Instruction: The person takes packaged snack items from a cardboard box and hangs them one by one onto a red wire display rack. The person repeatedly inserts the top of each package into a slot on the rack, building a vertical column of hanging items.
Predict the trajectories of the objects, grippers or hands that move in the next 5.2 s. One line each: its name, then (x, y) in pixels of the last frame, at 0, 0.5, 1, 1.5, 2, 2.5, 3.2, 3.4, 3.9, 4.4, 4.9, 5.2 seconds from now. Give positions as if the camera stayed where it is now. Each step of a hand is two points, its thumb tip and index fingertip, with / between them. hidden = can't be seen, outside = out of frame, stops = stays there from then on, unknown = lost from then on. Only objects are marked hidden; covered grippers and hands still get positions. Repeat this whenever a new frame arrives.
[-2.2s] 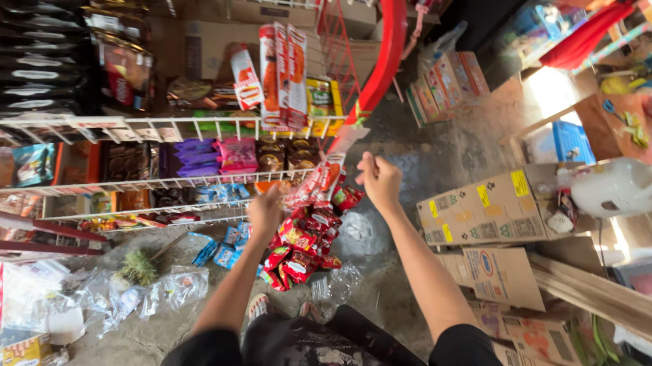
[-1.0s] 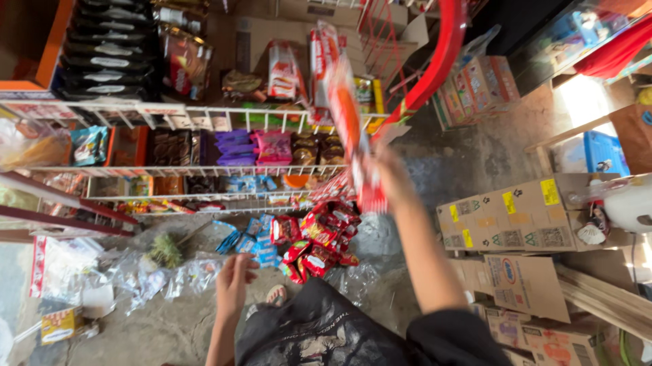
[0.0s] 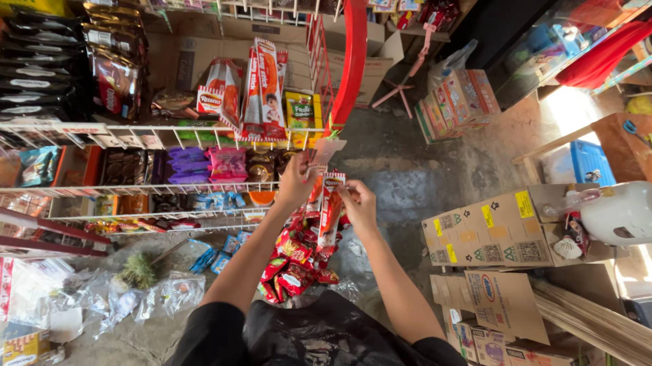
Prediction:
long red-and-white snack packet: (330, 211) (326, 207) (324, 213) (321, 216) (321, 213) (319, 216) (318, 211) (313, 192) (309, 186) stops
long red-and-white snack packet: (268, 89) (268, 89) (268, 89) (268, 89) (268, 89) (268, 89) (268, 89) (268, 89) (263, 74) (259, 80) (279, 58) (272, 154)
left hand: (316, 171)/(308, 157) (314, 164)/(312, 164) (320, 177)/(315, 175) (322, 178)/(312, 183) (321, 180)/(315, 185) (321, 183)/(317, 187) (321, 184)/(319, 183) (314, 183)/(312, 174) (280, 217)/(281, 210) (269, 197)/(272, 190) (263, 157)/(267, 149) (256, 140)/(256, 118)
right hand: (340, 187)/(341, 189) (330, 181)/(330, 182) (330, 185)/(329, 186) (332, 186)/(328, 188) (333, 186)/(332, 193) (334, 189)/(333, 197) (332, 195)/(340, 194) (328, 176)/(331, 173) (246, 100)/(267, 90) (269, 96)/(278, 80) (292, 104)/(297, 77) (297, 205)/(297, 172)

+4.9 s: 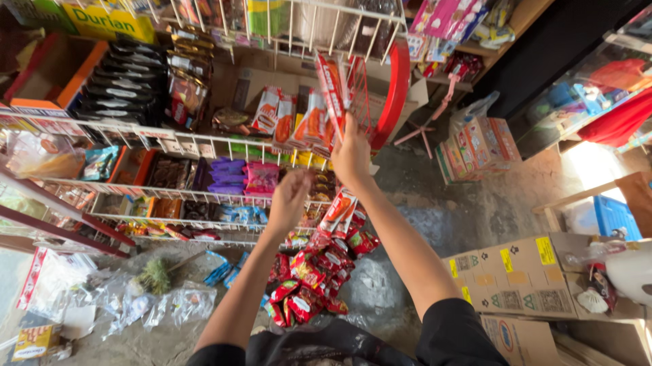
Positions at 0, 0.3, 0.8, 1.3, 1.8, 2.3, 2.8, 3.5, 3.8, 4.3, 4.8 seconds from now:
long red-and-white snack packet: (334, 97) (322, 180) (357, 257) (369, 254) (369, 259) (370, 263) (364, 247) (368, 236) (367, 236) (366, 238) (346, 221)
left hand: (307, 182)/(311, 175) (309, 166)/(310, 146) (366, 216)/(361, 217) (372, 226)/(371, 227) (375, 226)/(372, 229) (372, 229)/(369, 230) (349, 185)/(347, 186) (359, 187)/(359, 182) (359, 188)/(358, 186) (359, 191)/(357, 191) (353, 200)/(350, 190)
right hand: (339, 137)/(347, 114) (337, 230)/(343, 199) (381, 229)/(382, 216) (389, 224)/(386, 224) (390, 226)/(388, 227) (387, 231)/(385, 229) (373, 208)/(369, 210) (369, 194)/(366, 196) (369, 194)/(367, 197) (368, 198)/(365, 200) (359, 213)/(363, 208)

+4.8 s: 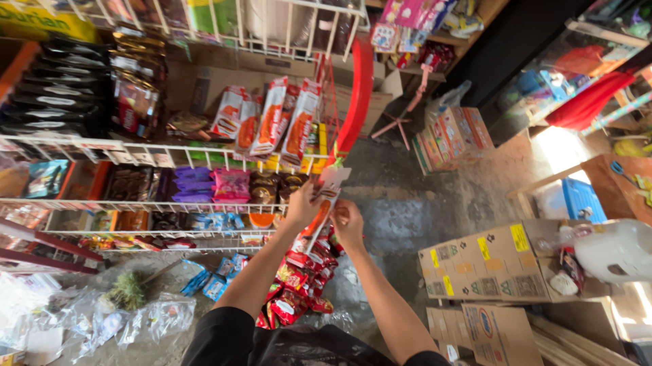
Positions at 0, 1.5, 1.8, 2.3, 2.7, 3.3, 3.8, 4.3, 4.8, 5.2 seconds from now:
bunch of long red-and-white snack packets: (270, 118) (297, 124) (325, 265) (300, 355) (349, 299) (342, 300) (333, 318) stops
translucent plastic hanger strip: (333, 180) hidden (335, 193) (335, 193) hidden hidden hidden (318, 232) (312, 238) (306, 242)
left hand: (324, 196)/(320, 186) (219, 114)/(212, 104) (270, 256)/(263, 236) (306, 327)/(313, 316) (282, 281)/(277, 271) (309, 250)/(300, 232) (310, 268)/(311, 256) (302, 262)/(301, 255) (297, 271)/(304, 261) (305, 276)/(302, 267)
right hand: (331, 209)/(335, 203) (309, 130)/(310, 125) (325, 259)/(329, 256) (301, 336)/(304, 332) (346, 289)/(350, 287) (337, 279)/(350, 265) (307, 251)/(331, 239) (310, 248)/(329, 233) (308, 279)/(321, 255) (320, 276)/(327, 256)

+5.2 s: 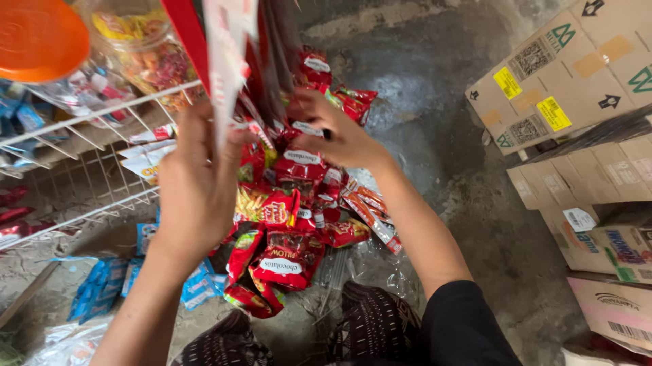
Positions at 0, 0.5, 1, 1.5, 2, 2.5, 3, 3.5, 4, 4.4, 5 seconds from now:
translucent plastic hanger strip: (226, 66) (216, 15) outside (193, 0) outside outside (234, 19) (236, 32) (202, 63) (212, 12) outside
long red-and-white snack packet: hidden (355, 196) (345, 155) (189, 185) (194, 174) (220, 200) (235, 210) (238, 196) (221, 156) (227, 160) hidden
long red-and-white snack packet: hidden hidden hidden hidden hidden hidden hidden hidden hidden (358, 191) (237, 204)
left hand: (237, 128)/(219, 108) (207, 118)/(217, 92) (184, 144)/(184, 100) (166, 162)/(148, 106) (151, 179)/(134, 130) (165, 186)/(161, 137) (186, 186)/(188, 141) (207, 179)/(176, 138) (199, 163)/(173, 123) (190, 144)/(189, 105) (177, 162)/(185, 123)
right hand: (303, 146)/(302, 98) (347, 204)/(352, 188) (340, 170)/(335, 147) (213, 206)/(179, 155) (198, 182)/(167, 138) (200, 207)/(178, 150) (221, 158)/(210, 143) (252, 191)/(248, 157) (367, 192)/(371, 178) (359, 171)/(365, 172) (230, 229)/(216, 171)

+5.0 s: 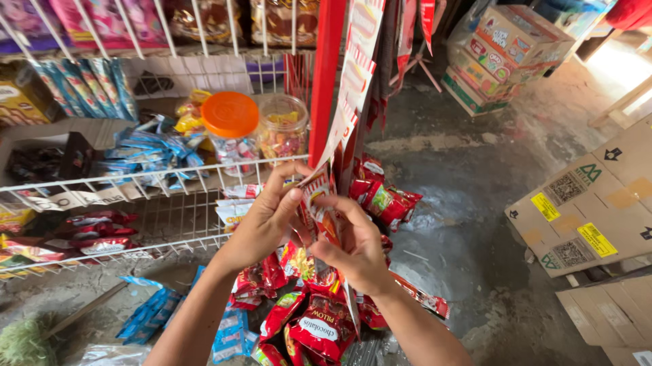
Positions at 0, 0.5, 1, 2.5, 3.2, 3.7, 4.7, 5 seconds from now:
translucent plastic hanger strip: (348, 97) (350, 98) (340, 120) (342, 130) (347, 138) (328, 150) (335, 127) (344, 108)
long red-and-white snack packet: (328, 224) (323, 222) (315, 226) (325, 222) (320, 231) (323, 225) (328, 209) (315, 210)
long red-and-white snack packet: hidden hidden hidden hidden hidden hidden (432, 287) (407, 197)
left hand: (298, 191)/(308, 170) (295, 198)/(308, 179) (303, 205)/(312, 182) (305, 210)/(315, 190) (313, 215)/(321, 191) (310, 212)/(302, 192) (308, 190)/(304, 187) (312, 187)/(308, 179)
right hand: (321, 238)/(319, 201) (318, 212)/(332, 173) (329, 208)/(333, 177) (349, 225)/(340, 181) (326, 221)/(334, 191) (356, 250)/(352, 234) (429, 277)/(436, 268) (396, 215)/(416, 193)

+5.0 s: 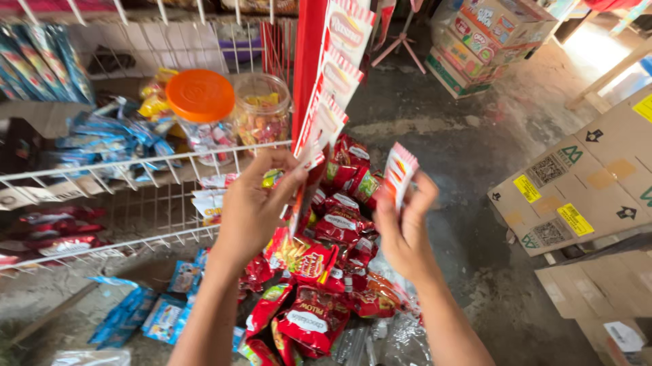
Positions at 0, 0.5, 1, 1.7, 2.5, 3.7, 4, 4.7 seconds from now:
translucent plastic hanger strip: (331, 91) (347, 99) (345, 107) (334, 117) (336, 121) (328, 133) (338, 118) (338, 97)
long red-and-white snack packet: (395, 183) (309, 207) (317, 203) (318, 207) (327, 197) (323, 197) (321, 199) hidden
long red-and-white snack packet: hidden hidden hidden hidden hidden (394, 284) (390, 229) (316, 232)
left hand: (301, 174)/(296, 166) (294, 174)/(294, 163) (293, 180)/(299, 172) (297, 183)/(305, 174) (311, 185)/(314, 174) (318, 179)/(317, 160) (317, 178)/(317, 163) (295, 190)/(300, 175)
right hand: (385, 201)/(404, 178) (298, 227)/(296, 197) (307, 206)/(317, 174) (313, 205)/(321, 171) (307, 215)/(322, 179) (393, 275)/(400, 274) (383, 238)/(401, 211) (321, 203)/(318, 176)

